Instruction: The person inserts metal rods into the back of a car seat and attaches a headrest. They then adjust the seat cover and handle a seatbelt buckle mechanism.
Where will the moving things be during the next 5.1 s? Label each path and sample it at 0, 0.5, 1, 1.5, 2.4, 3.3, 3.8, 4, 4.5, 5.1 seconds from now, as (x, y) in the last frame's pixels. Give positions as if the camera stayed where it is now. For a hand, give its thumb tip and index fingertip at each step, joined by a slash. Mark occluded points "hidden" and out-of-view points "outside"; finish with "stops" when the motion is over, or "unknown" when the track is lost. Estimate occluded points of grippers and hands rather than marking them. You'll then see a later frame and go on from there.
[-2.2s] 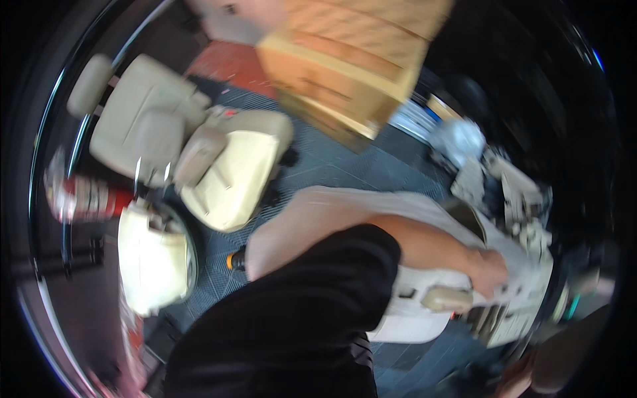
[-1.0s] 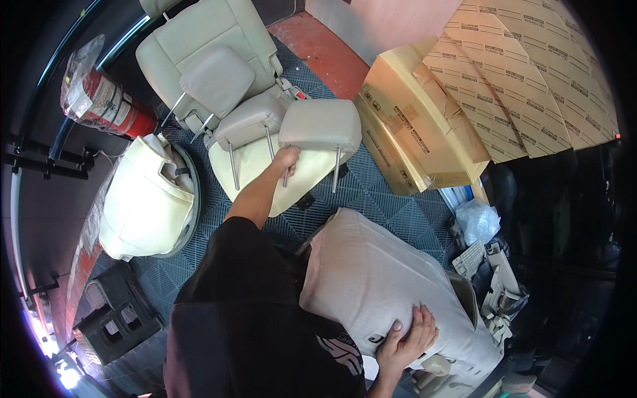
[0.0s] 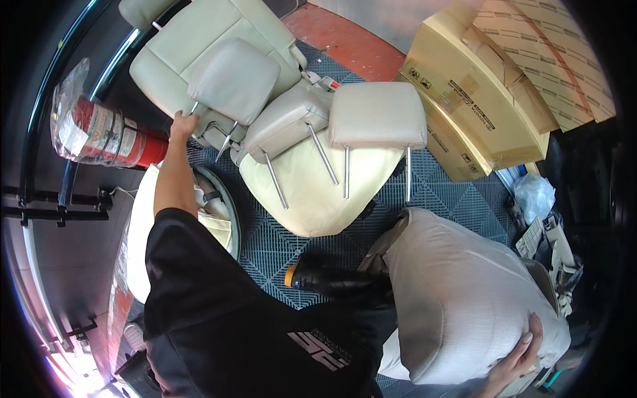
grey-beige leather headrest with metal rods: (234, 81) (235, 81) (227, 57) (203, 55) (241, 145) (241, 145) (241, 145) (241, 145) (241, 145) (267, 145)
grey-beige leather headrest with metal rods: (287, 123) (287, 123) (287, 123) (287, 123) (287, 123) (277, 165) (336, 176) (327, 172) (352, 169) (385, 190)
left hand: (196, 117)/(179, 111) (209, 114)/(194, 114) (210, 91)/(197, 110) (202, 83)/(190, 104) (285, 164)/(269, 149) (284, 212)/(282, 215) (351, 257)/(351, 247) (363, 255)/(363, 243) (294, 223)/(296, 225) (289, 176)/(288, 181)
right hand: (530, 335)/(533, 320) (535, 332)/(539, 316) (532, 322)/(535, 312) (529, 327)/(532, 316) (534, 331)/(536, 317) (535, 326)/(534, 314) (400, 375)/(425, 351) (340, 275)/(378, 246) (360, 229)/(378, 215) (399, 244)/(369, 244)

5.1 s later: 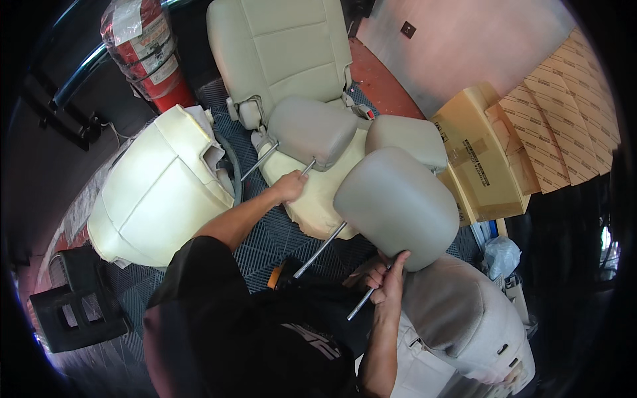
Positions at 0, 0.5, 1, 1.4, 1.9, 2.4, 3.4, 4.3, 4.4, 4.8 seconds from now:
grey-beige leather headrest with metal rods: (312, 132) (301, 150) (310, 149) (309, 134) (320, 134) (329, 134) (329, 134) (329, 134) (329, 134) hidden
grey-beige leather headrest with metal rods: (397, 206) (402, 191) (402, 203) (403, 183) (333, 97) (296, 89) (339, 102) (339, 102) (339, 102) hidden
left hand: (308, 173)/(300, 180) (306, 213)/(303, 220) (303, 212)/(299, 216) (308, 183)/(303, 190) (275, 100)/(281, 101) (266, 92)/(257, 99) unknown
right hand: (409, 251)/(377, 250) (419, 235)/(389, 239) (414, 244)/(384, 248) (417, 243)/(390, 250) (369, 141)/(344, 152) (379, 181)/(379, 192) unknown

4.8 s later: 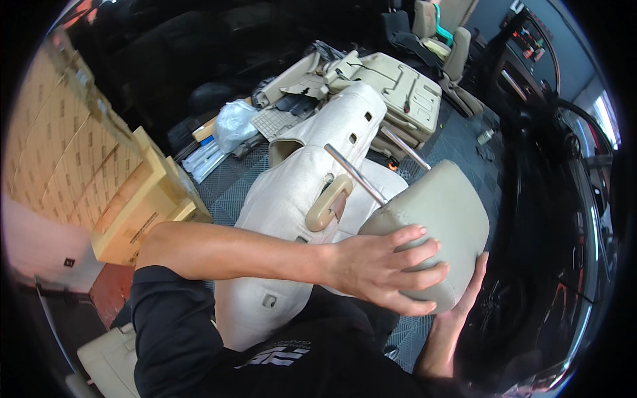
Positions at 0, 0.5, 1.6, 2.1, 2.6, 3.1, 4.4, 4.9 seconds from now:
grey-beige leather headrest with metal rods: (433, 229) (454, 136) (437, 128) (433, 116) (431, 115) (429, 117) (421, 110) (428, 111)
left hand: (408, 292)/(435, 302) (329, 123)/(332, 110) (359, 115)/(362, 93) (361, 127)/(370, 103) (339, 156)/(346, 143) (341, 168)/(326, 161) (341, 165)/(322, 169) (344, 161)/(325, 162)
right hand: (490, 253)/(460, 231) (502, 140)/(487, 149) (462, 104)/(452, 120) (459, 89)/(453, 104) (454, 87)/(448, 107) (454, 89)/(451, 111) (453, 98)/(454, 102) (448, 90)/(449, 100)

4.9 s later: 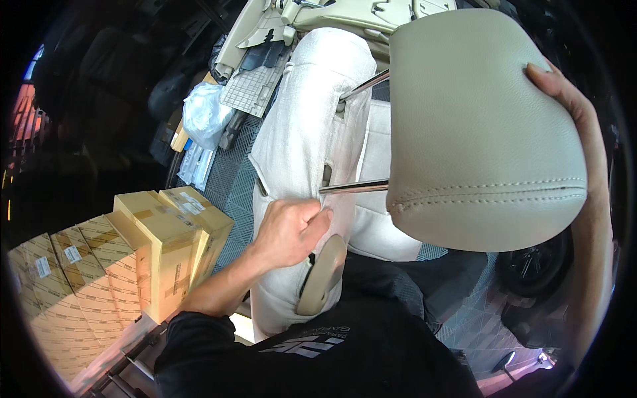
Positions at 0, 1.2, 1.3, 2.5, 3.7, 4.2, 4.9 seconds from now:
grey-beige leather headrest with metal rods: (484, 131) (466, 139) (471, 137) (477, 118) (444, 82) (434, 84) (436, 125)
left hand: (330, 213)/(302, 227) (333, 207)/(314, 221) (333, 207)/(312, 222) (393, 179)/(410, 157) (377, 152)/(389, 146) (371, 149)/(379, 152) (367, 189)/(379, 175)
right hand: (533, 74)/(512, 60) (485, 254)/(582, 155) (482, 248)/(578, 152) (565, 169)/(589, 111) (316, 195)/(333, 212) (317, 196)/(332, 214) (317, 200)/(317, 196)

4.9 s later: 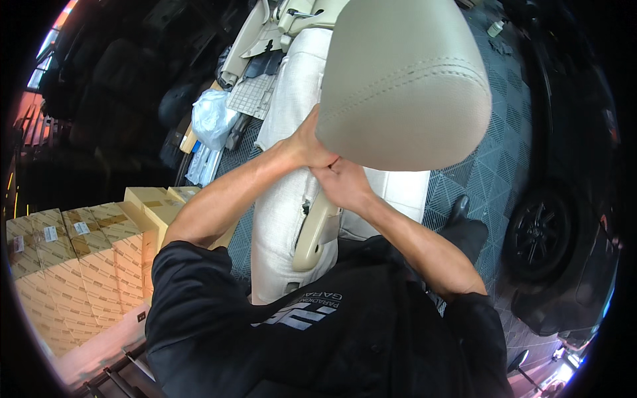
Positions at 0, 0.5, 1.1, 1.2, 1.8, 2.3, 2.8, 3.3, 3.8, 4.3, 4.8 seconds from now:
grey-beige leather headrest with metal rods: (404, 88) (422, 87) (451, 126) (452, 122) (448, 125) (454, 135) (438, 107) (429, 90) (428, 94) (419, 92) (428, 97)
left hand: (353, 146)/(362, 133) (353, 164)/(358, 118) (314, 175)/(300, 126) (313, 179)/(312, 143) (328, 191)/(330, 160) (331, 187)/(337, 163) (336, 175)/(338, 153) (334, 169)/(332, 139) (336, 180)/(337, 151) (336, 168)/(334, 150) (328, 186)/(315, 149)
right hand: (312, 163)/(313, 163) (534, 129)/(494, 108) (491, 199)/(483, 176) (485, 200)/(479, 176) (475, 206)/(479, 173) (474, 219)/(487, 172) (490, 118)/(502, 84) (469, 60)/(480, 49) (472, 85)/(496, 56) (466, 80)/(479, 27) (472, 116)/(502, 65)

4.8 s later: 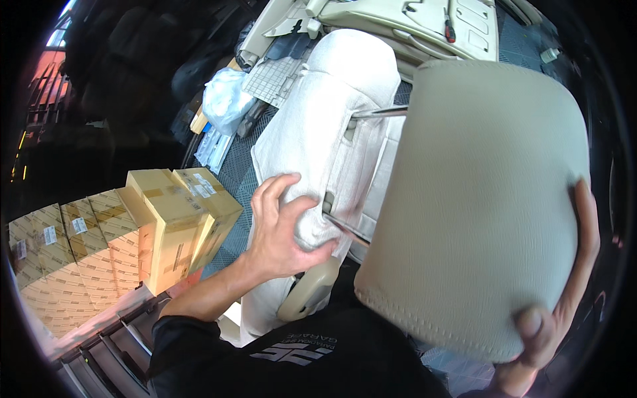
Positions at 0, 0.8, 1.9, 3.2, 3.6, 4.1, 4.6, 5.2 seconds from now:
grey-beige leather headrest with metal rods: (476, 209) (473, 194) (480, 207) (474, 202) (472, 212) (466, 209) (460, 179) (445, 210)
left hand: (325, 243)/(315, 203) (315, 239)/(323, 215) (322, 166)/(324, 136) (308, 216)/(319, 195) (309, 215)/(321, 200) (314, 206)/(319, 180) (353, 122)/(319, 110) (356, 110)/(337, 128)
right hand: (510, 302)/(584, 191) (335, 264)/(331, 237) (349, 208)/(339, 214) (343, 208)/(350, 217) (337, 213)/(343, 222) (333, 212)/(348, 214) (527, 194)/(509, 179) (538, 143)/(537, 77)

